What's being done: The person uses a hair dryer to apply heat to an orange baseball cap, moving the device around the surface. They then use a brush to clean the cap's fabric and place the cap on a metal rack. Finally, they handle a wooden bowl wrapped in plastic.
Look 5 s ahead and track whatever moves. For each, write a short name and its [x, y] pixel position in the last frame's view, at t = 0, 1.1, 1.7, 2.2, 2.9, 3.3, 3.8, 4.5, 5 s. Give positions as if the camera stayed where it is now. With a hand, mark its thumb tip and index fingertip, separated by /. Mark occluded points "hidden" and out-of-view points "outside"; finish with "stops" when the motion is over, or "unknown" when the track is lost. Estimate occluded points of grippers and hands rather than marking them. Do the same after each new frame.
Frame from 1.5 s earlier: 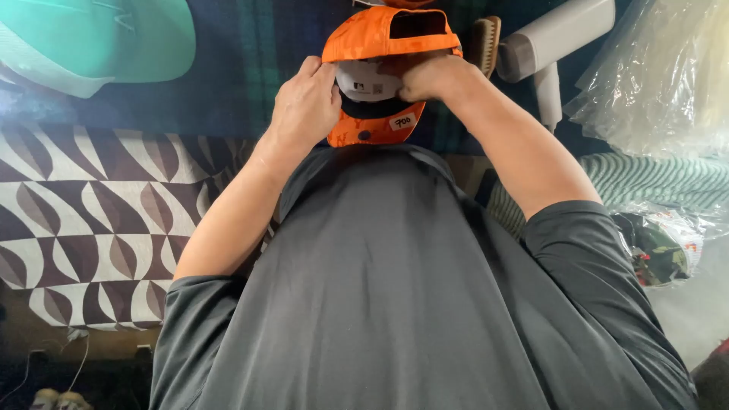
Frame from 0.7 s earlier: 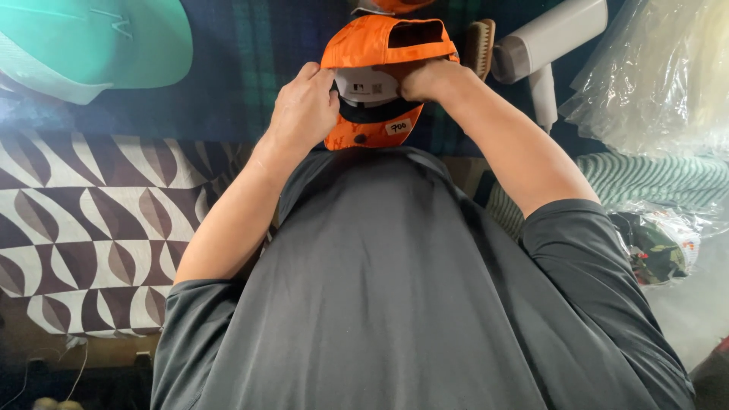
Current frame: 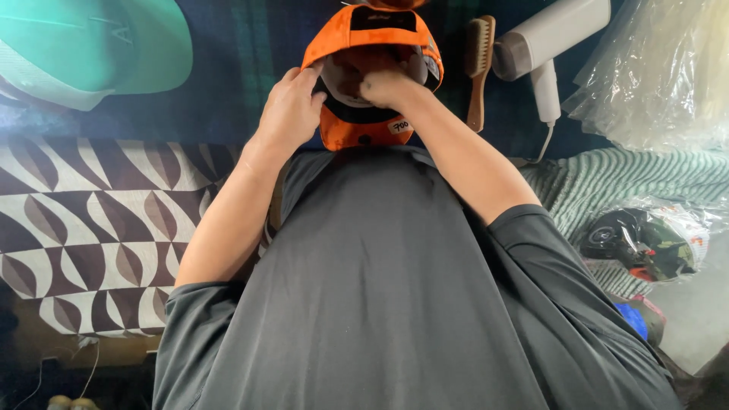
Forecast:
orange baseball cap: [371, 71] [381, 71] [379, 71] [374, 72] [376, 79] [375, 76] [399, 75] [447, 135] [405, 40]
left hand: [320, 94]/[320, 60] [356, 135]/[354, 89] [353, 115]/[356, 92] [319, 105]/[273, 70] [321, 91]/[307, 57] [321, 87]/[308, 57] [373, 130]/[362, 79] [392, 51]/[418, 38] outside
right hand: [362, 84]/[348, 56] [411, 110]/[417, 106] [403, 112]/[412, 100] [353, 95]/[345, 69] [386, 124]/[397, 101] [379, 126]/[386, 91] [409, 71]/[402, 74] [533, 135]/[509, 115] [466, 8]/outside

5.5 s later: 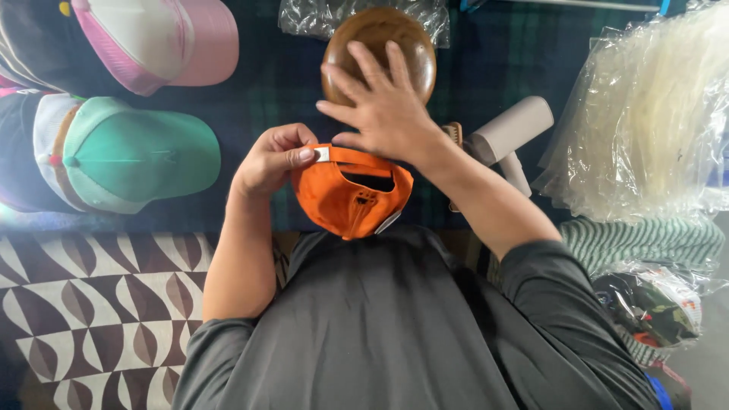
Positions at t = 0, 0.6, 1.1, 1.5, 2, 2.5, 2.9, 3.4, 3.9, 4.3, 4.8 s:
orange baseball cap: [351, 191] [365, 129] [373, 137] [377, 85] [373, 89] [372, 142] [369, 142] [372, 143] [371, 151] [372, 150] [371, 156]
left hand: [313, 151]/[312, 157] [314, 82]/[316, 93] [333, 79]/[336, 91] [338, 6]/[335, 5] [327, 26]/[338, 24] [316, 107]/[326, 91] [301, 137]/[303, 123] [326, 168]/[312, 149] [343, 91]/[356, 80] [343, 82]/[361, 84] [391, 78]/[392, 73]
right hand: [337, 141]/[320, 103] [413, 96]/[412, 85] [411, 113]/[385, 90] [417, 11]/[410, 6] [440, 17]/[422, 40] [424, 99]/[407, 95] [443, 121]/[433, 113] [416, 162]/[424, 144] [426, 104]/[417, 95] [424, 97]/[416, 88] [417, 90]/[397, 83]

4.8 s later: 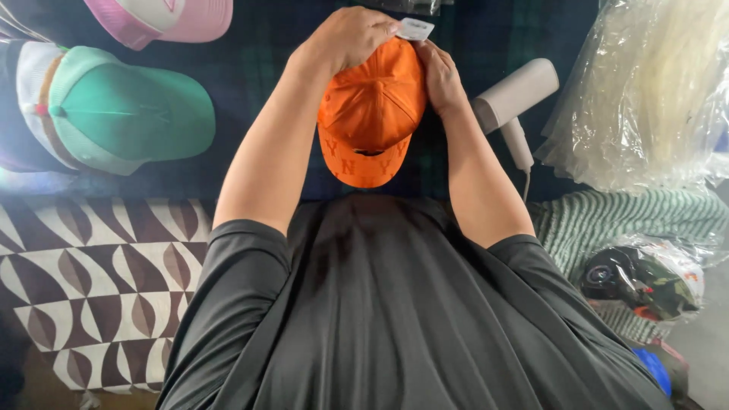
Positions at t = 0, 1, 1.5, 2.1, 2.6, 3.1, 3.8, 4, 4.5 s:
white hair dryer: [514, 98] [574, 115] [207, 116] [341, 12] outside [381, 2] [361, 6] [419, 10] [261, 26]
left hand: [391, 25]/[393, 22] [385, 187]/[389, 170] [257, 128]/[263, 108] [317, 64]/[290, 54] [345, 62]/[328, 26] [350, 55]/[324, 37] [323, 61]/[312, 36] [368, 62]/[357, 36] [263, 71]/[255, 56]
right hand: [418, 40]/[398, 35] [534, 150]/[578, 127] [332, 210]/[335, 164] [420, 55]/[408, 43] [419, 57]/[417, 57] [417, 57]/[412, 51] [422, 56]/[409, 51] [425, 58]/[418, 65] [417, 53]/[408, 43]

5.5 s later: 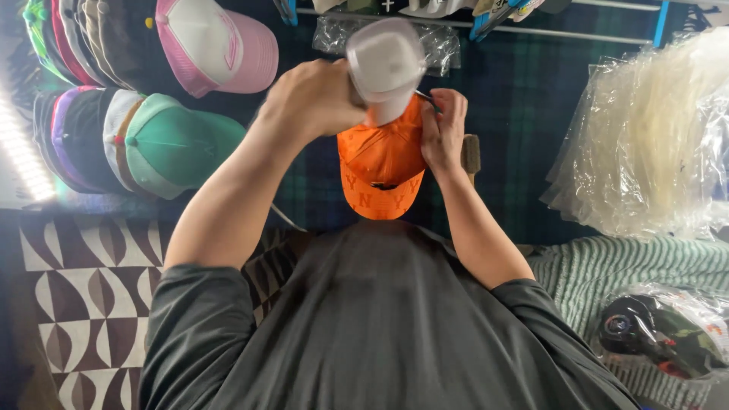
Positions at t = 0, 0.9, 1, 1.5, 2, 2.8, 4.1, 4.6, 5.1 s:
white hair dryer: [385, 68] [331, 49] [310, 72] [304, 115] [297, 158] [330, 92] [358, 179] [333, 207] [291, 145]
left hand: [363, 113]/[346, 97] [319, 75]/[307, 78] [301, 100]/[289, 101] [305, 152]/[291, 141] [310, 184]/[309, 180] [324, 137]/[319, 128] [342, 201]/[329, 181] [344, 203]/[333, 194] [311, 173]/[307, 173]
right hand: [428, 104]/[431, 100] [432, 104]/[422, 90] [432, 104]/[421, 89] [425, 102]/[422, 89] [428, 102]/[425, 90] [427, 104]/[424, 94] [427, 118]/[434, 98] stops

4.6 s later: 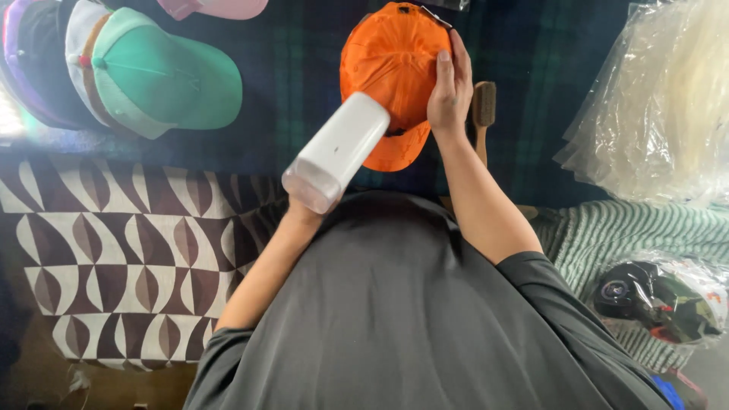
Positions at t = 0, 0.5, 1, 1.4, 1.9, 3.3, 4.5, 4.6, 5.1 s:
orange baseball cap: [392, 80] [382, 74] [388, 74] [389, 74] [389, 74] [403, 89] [402, 93] [396, 95] [393, 93]
white hair dryer: [336, 151] [290, 81] [287, 37] [269, 104] [485, 75] [517, 52] [492, 14] [485, 36] [497, 40]
left hand: [348, 147]/[336, 138] [312, 115]/[307, 116] [297, 83]/[291, 73] [293, 133]/[285, 138] [443, 145]/[452, 109] [419, 0]/outside [414, 4]/[410, 10] [413, 3]/[412, 10] [410, 4]/[407, 17]
right hand: [449, 52]/[457, 29] [452, 52]/[459, 30] [450, 54]/[456, 32] [459, 78]/[456, 73] [452, 114]/[463, 122] [516, 92]/[519, 76] [486, 66]/[499, 44] [483, 73]/[499, 60] [490, 90]/[510, 82]

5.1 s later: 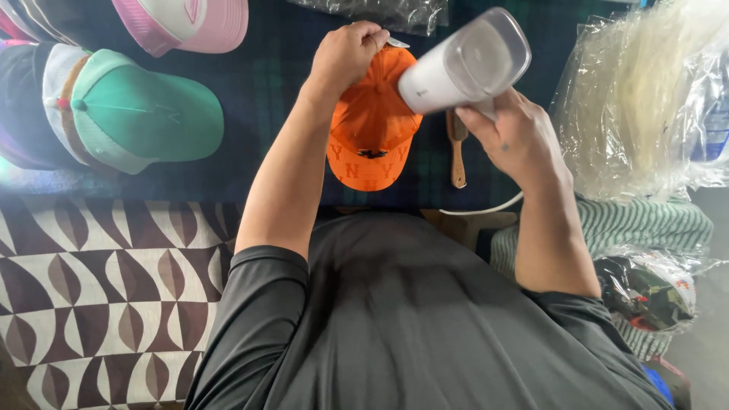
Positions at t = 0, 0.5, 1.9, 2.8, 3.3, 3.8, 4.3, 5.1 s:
white hair dryer: [465, 64] [458, 65] [476, 117] [465, 144] [453, 126] [453, 165] [465, 147] [458, 60]
right hand: [463, 108]/[480, 100] [457, 114]/[479, 92] [482, 142]/[474, 140] [459, 170]/[453, 172] [441, 159]/[447, 162] [441, 191]/[429, 192] [460, 165]/[438, 171] [449, 109]/[466, 88]

